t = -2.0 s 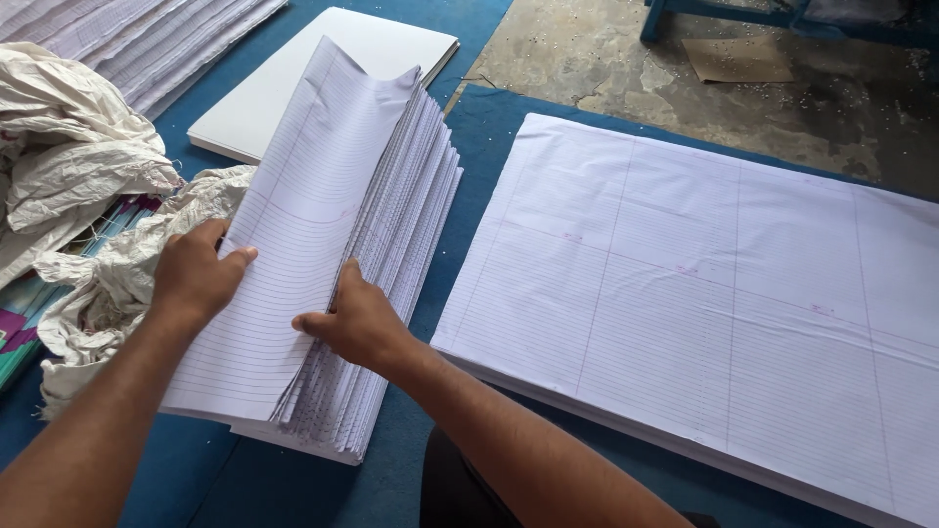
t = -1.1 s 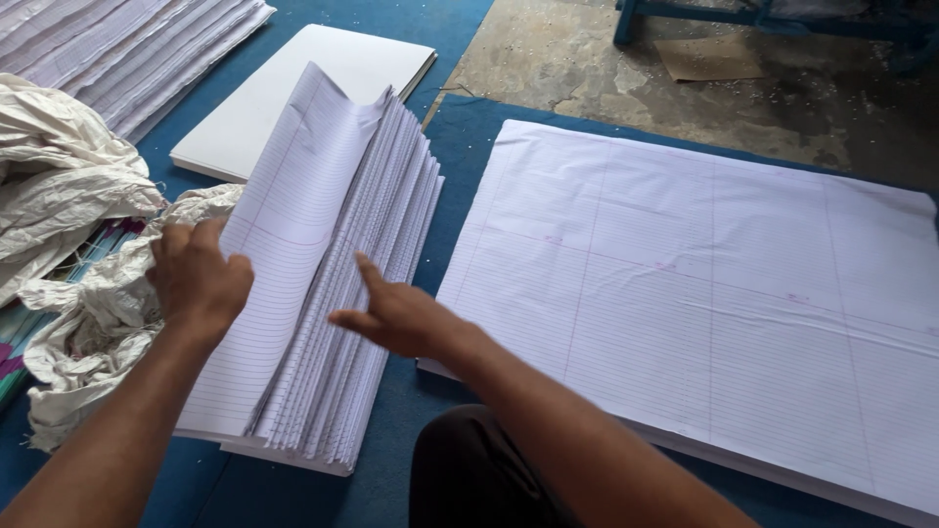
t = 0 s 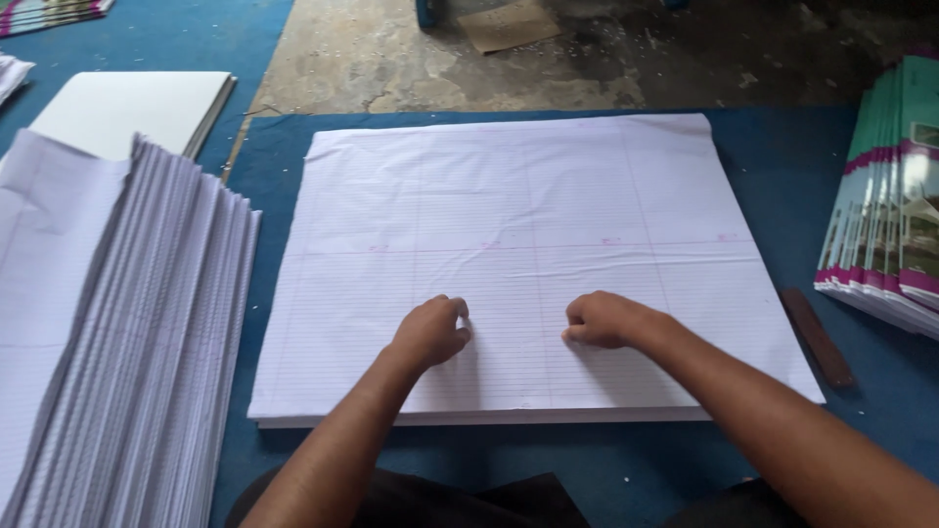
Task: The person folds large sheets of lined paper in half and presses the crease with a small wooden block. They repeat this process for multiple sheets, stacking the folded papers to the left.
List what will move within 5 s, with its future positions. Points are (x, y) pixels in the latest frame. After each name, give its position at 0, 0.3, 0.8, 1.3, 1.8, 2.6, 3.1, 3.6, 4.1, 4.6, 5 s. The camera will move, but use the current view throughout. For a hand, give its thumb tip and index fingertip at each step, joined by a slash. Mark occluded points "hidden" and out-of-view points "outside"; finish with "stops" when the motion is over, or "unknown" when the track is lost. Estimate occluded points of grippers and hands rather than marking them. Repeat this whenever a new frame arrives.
left hand: (464, 333)/(463, 316) (516, 325)/(512, 306) (529, 323)/(524, 305) (633, 356)/(633, 335) (719, 411)/(718, 369) (741, 358)/(728, 367) (763, 388)/(733, 364) (729, 315)/(715, 302) (698, 254)/(680, 261) (657, 224)/(659, 230) (666, 224)/(678, 233)
right hand: (565, 334)/(581, 335) (628, 306)/(641, 320) (805, 260)/(806, 263) (768, 302)/(772, 302) (758, 308)/(776, 322) (783, 291)/(791, 316) (783, 344)/(792, 355) (806, 372)/(799, 397) (758, 367)/(783, 392) (757, 397)/(792, 405) (779, 339)/(800, 376)

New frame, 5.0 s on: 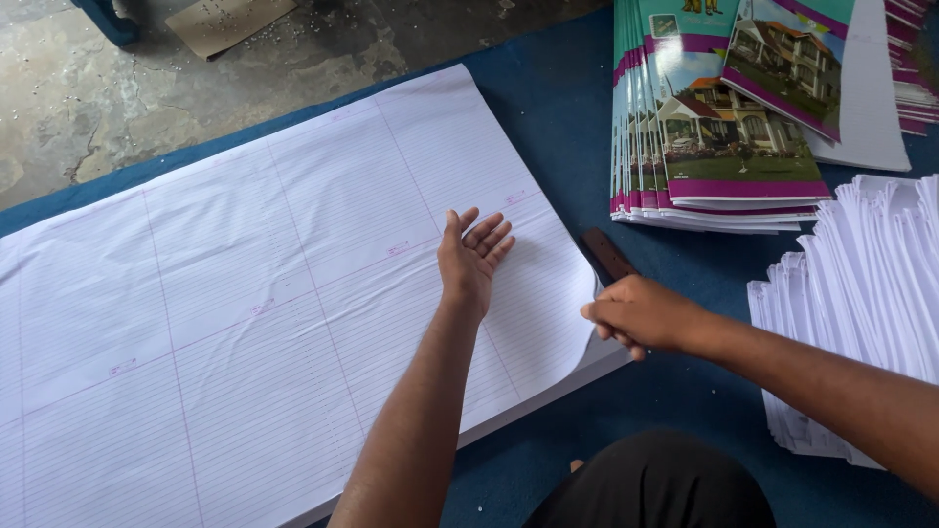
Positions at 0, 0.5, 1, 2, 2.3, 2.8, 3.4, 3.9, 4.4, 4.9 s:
left hand: (450, 217)/(476, 216) (442, 216)/(460, 213) (422, 210)/(453, 206) (449, 178)/(452, 188) (479, 187)/(448, 189) (481, 189)/(450, 186) (482, 194)/(477, 182) (496, 193)/(475, 187) (492, 198)/(476, 185) (485, 213)/(466, 175)
right hand: (581, 310)/(607, 341) (545, 372)/(581, 386) (582, 367)/(605, 370) stops

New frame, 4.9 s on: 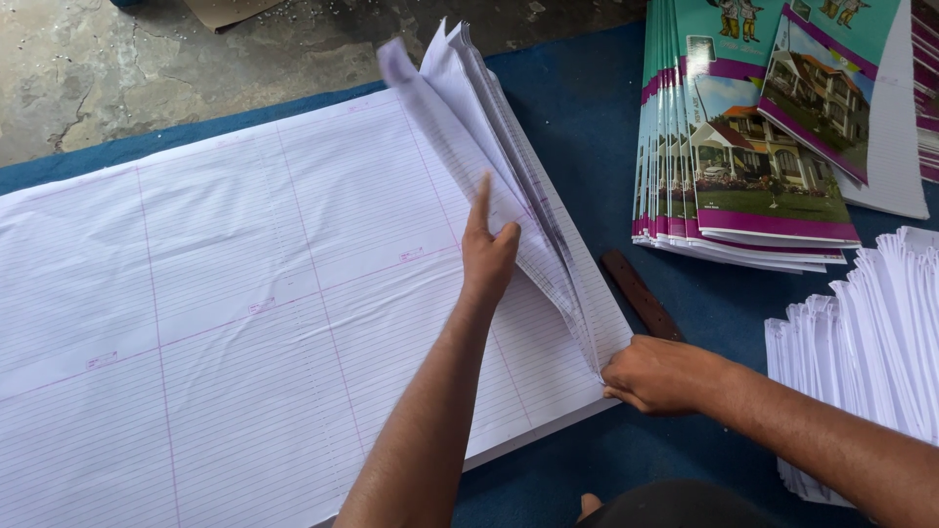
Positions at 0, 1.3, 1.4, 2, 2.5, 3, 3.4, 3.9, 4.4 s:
bunch of large lined paper sheets: (317, 296) (318, 296) (319, 296) (323, 299) (326, 299) (327, 299) (325, 300) (282, 335) (307, 307)
left hand: (512, 227)/(494, 184) (519, 213)/(522, 222) (519, 212)/(522, 222) (514, 206)/(511, 228) (503, 201)/(459, 182) (526, 200)/(531, 201) (547, 197)/(534, 216) (366, 238)/(366, 250) (195, 328)/(190, 333)
right hand: (606, 398)/(633, 400) (602, 398)/(631, 399) (601, 397)/(634, 395) (546, 255)/(568, 239) (570, 243)/(581, 226) (591, 246)/(600, 256) (528, 220)/(556, 242) (372, 276)/(394, 282) (375, 320)/(399, 259)

